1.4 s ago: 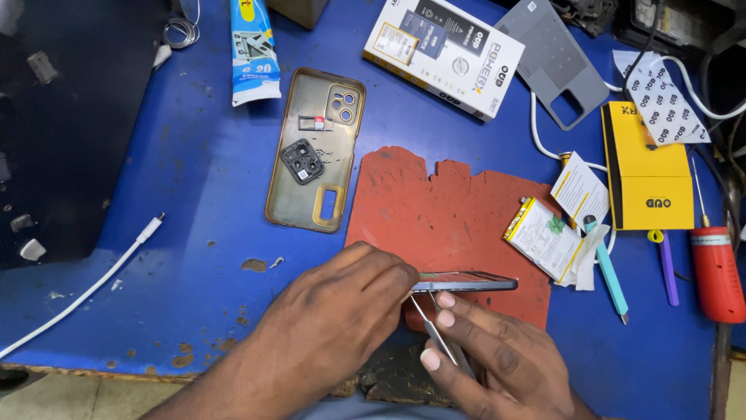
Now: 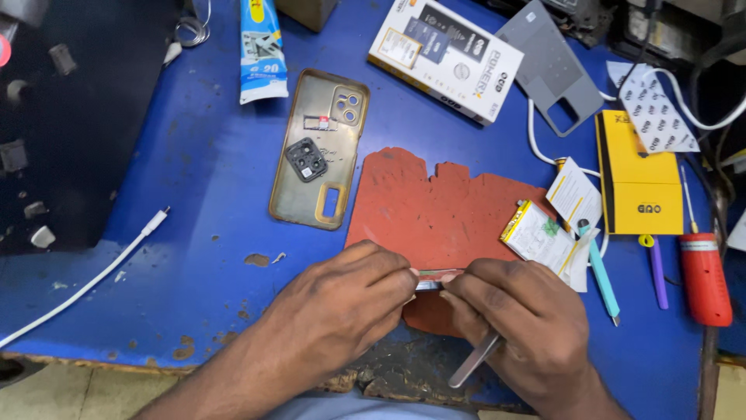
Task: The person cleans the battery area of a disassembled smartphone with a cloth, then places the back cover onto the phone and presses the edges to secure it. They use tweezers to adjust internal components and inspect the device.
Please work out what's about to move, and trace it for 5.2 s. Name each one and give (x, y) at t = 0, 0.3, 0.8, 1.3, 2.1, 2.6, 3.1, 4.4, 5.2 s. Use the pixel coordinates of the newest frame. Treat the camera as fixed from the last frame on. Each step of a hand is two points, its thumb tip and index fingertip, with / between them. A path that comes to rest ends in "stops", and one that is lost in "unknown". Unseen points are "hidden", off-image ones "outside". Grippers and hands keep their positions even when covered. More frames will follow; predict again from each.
black smartphone: (434, 279) (430, 277) (428, 277) (426, 280) (421, 280) (394, 302) (396, 315) (399, 302) (393, 313)
metal tweezers: (481, 350) (462, 351) (460, 352) (453, 346) (466, 345) (499, 364) (492, 362) (505, 351) (494, 363)
left hand: (400, 311)/(410, 288) (401, 306)/(409, 284) (404, 305)/(411, 282) (407, 303)/(403, 282) (406, 301)/(399, 281) (403, 292)/(396, 245) (414, 295)/(407, 256) (418, 291)/(413, 254) (411, 300)/(406, 262)
right hand: (453, 296)/(458, 277) (451, 307)/(432, 279) (450, 304)/(434, 277) (446, 306)/(428, 280) (451, 300)/(446, 275) (443, 324)/(463, 285) (439, 335)/(446, 301) (444, 325)/(463, 294) (436, 334)/(447, 307)

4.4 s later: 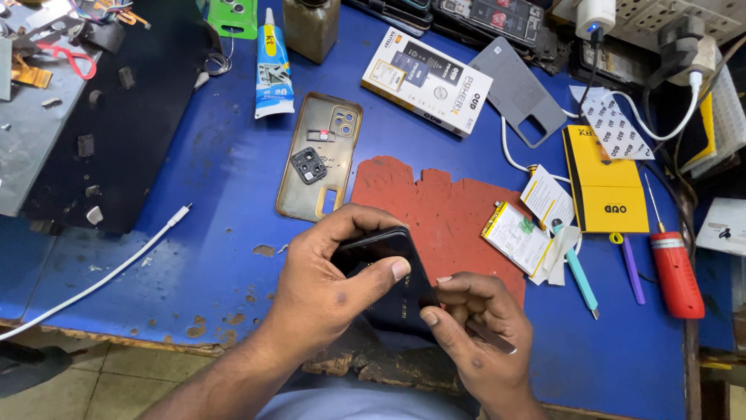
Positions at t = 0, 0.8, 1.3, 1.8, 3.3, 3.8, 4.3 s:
black smartphone: (388, 286) (382, 295) (382, 293) (385, 286) (420, 287) (409, 256) (402, 261)
metal tweezers: (487, 335) (477, 344) (482, 345) (488, 338) (505, 311) (501, 362) (467, 354)
left hand: (402, 267)/(397, 237) (395, 275)/(391, 244) (394, 274)/(392, 245) (400, 267)/(398, 239) (420, 260)/(440, 225) (413, 269)/(408, 223) (411, 271)/(395, 215)
right hand: (431, 313)/(448, 284) (424, 320)/(432, 295) (427, 320)/(435, 293) (430, 316)/(444, 289) (451, 309)/(452, 284) (441, 304)/(463, 280) (429, 303)/(446, 278)

